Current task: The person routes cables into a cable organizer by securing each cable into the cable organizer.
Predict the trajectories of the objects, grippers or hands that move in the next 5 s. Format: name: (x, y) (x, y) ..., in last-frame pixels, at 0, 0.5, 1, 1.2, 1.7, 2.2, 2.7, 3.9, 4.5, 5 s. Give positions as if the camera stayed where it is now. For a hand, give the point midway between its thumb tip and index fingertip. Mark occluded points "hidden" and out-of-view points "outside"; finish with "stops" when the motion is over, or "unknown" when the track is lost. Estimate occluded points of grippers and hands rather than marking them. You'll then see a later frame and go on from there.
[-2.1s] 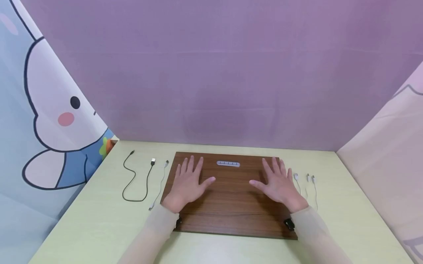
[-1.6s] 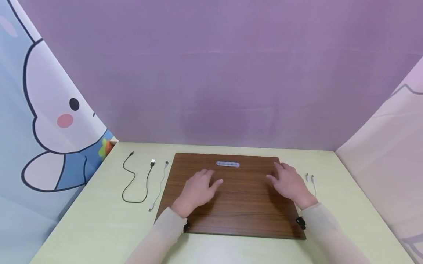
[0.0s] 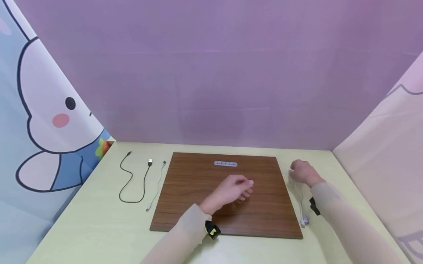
short white USB cable: (297, 198) (298, 198) (297, 197) (296, 197) (296, 196) (295, 192) (291, 189) (265, 179) (249, 176) (240, 172)
left hand: (252, 185) (261, 190) (265, 189) (268, 190) (282, 194) (293, 196) (293, 197) (267, 199) (253, 195) (244, 193)
right hand: (291, 171) (290, 176) (289, 173) (289, 174) (288, 171) (284, 167) (284, 165) (268, 160) (254, 155) (242, 150)

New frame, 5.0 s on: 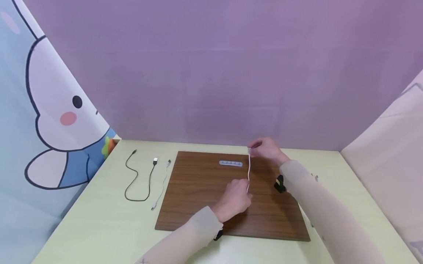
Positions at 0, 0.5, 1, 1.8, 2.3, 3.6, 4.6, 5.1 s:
short white USB cable: (249, 173) (239, 170) (232, 171) (230, 173) (231, 173) (230, 175) stops
short white USB cable: (312, 175) (312, 175) (312, 175) (312, 175) (312, 175) (312, 175) (312, 175) (306, 196)
left hand: (249, 193) (241, 192) (235, 192) (232, 194) (234, 196) (230, 197) (226, 195) (226, 195)
right hand: (248, 150) (236, 146) (230, 150) (229, 154) (228, 155) (253, 159) (307, 170) (311, 175)

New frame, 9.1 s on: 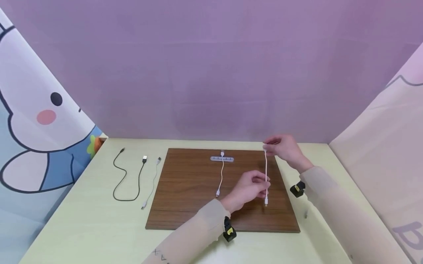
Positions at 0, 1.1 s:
short white USB cable: (266, 175) (241, 166)
left hand: (269, 183) (240, 179)
right hand: (263, 145) (240, 139)

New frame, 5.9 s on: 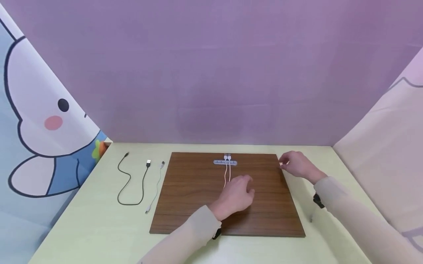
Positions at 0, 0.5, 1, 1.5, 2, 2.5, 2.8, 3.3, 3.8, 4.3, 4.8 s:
short white USB cable: (313, 213) (313, 213) (313, 213) (311, 190) (309, 192) (303, 190) (301, 188) (298, 186) (292, 184) (279, 180) (267, 175)
left hand: (251, 186) (259, 189) (266, 195) (274, 194) (278, 196) (293, 200) (300, 198) (300, 195) (293, 198) (280, 198) (266, 197)
right hand: (279, 164) (299, 164) (308, 170) (308, 170) (303, 167) (300, 165) (298, 164) (294, 162) (288, 159) (274, 156) (262, 151)

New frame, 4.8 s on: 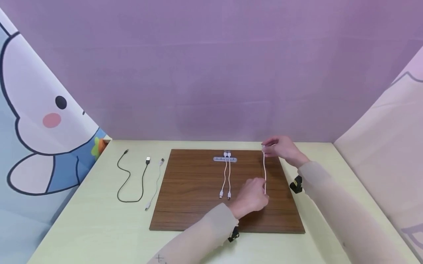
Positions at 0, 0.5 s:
short white USB cable: (265, 174) (251, 171)
left hand: (265, 194) (251, 196)
right hand: (262, 147) (249, 145)

